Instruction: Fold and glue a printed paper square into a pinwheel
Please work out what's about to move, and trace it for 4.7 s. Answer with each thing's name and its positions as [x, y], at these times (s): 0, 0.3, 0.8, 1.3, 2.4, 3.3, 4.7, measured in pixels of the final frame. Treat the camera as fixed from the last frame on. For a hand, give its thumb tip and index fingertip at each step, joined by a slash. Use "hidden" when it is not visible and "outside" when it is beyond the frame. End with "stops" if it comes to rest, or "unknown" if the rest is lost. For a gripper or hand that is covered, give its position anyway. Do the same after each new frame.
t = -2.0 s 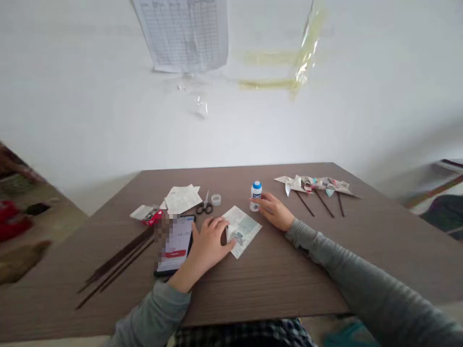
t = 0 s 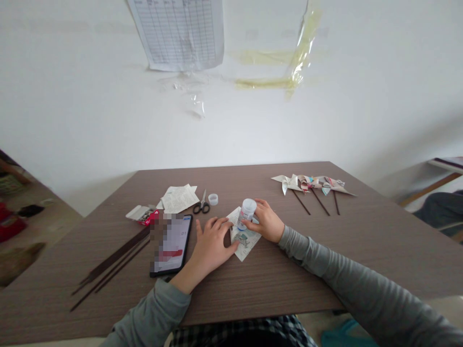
white glue bottle with blue top: [246, 214] [245, 214] [244, 214] [245, 214] [255, 202] [256, 198] [255, 198]
right hand: [238, 222]/[242, 220] [237, 222]/[243, 220] [238, 222]/[242, 220] [238, 222]/[242, 220] [254, 210]/[245, 195] [255, 202]/[248, 201] [251, 204]/[253, 198]

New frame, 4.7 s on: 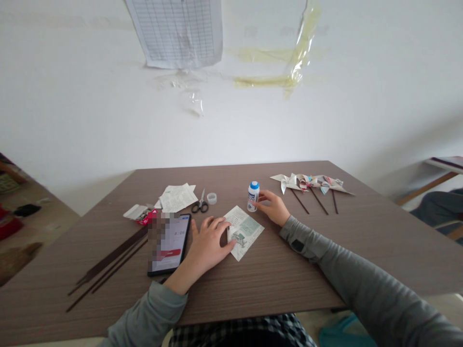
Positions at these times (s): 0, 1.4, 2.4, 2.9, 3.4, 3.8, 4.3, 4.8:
white glue bottle with blue top: [253, 197] [222, 187] stops
printed paper square: [242, 230] [230, 228] [237, 228] stops
left hand: [231, 241]/[232, 228] [218, 238]/[220, 224] [227, 238]/[229, 224] [230, 237]/[230, 224] [230, 236]/[231, 222] [229, 236]/[231, 222] [230, 235]/[230, 225] [229, 237]/[231, 219]
right hand: [249, 203]/[252, 197] [222, 193]/[220, 186] [247, 216]/[240, 211] [241, 245]/[240, 237] [241, 243]/[240, 235] [249, 236]/[239, 234] [242, 228]/[242, 232] [242, 227]/[241, 228]

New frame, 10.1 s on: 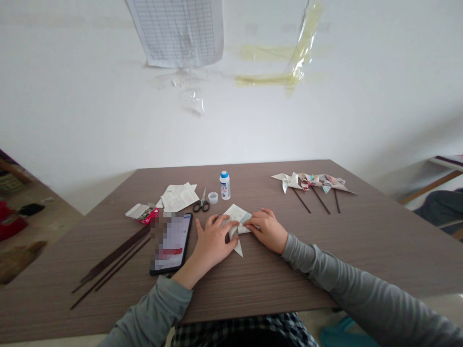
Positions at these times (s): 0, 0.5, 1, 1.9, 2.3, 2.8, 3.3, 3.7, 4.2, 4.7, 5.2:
right hand: [245, 224]/[241, 228] [246, 224]/[241, 228] [245, 224]/[242, 228] [243, 232]/[239, 231] [242, 232]/[238, 230] [242, 232]/[238, 230] [242, 232]/[238, 230] [241, 233]/[237, 229] stops

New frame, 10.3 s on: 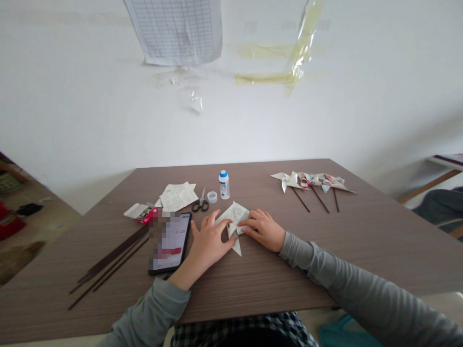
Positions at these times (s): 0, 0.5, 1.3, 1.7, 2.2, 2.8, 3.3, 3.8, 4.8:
left hand: [230, 236]/[230, 224] [231, 236]/[231, 225] [230, 236]/[230, 224] [229, 236]/[231, 224] [229, 236]/[231, 224] [230, 237]/[231, 225] [229, 236]/[230, 225] [231, 237]/[231, 225] [222, 231]/[224, 215]
right hand: [238, 229]/[235, 227] [237, 231]/[234, 229] [238, 228]/[238, 231] [238, 227]/[240, 231] [238, 227]/[242, 232] [238, 226]/[234, 225] [237, 228]/[236, 230] [245, 219]/[236, 218] [245, 222]/[239, 221]

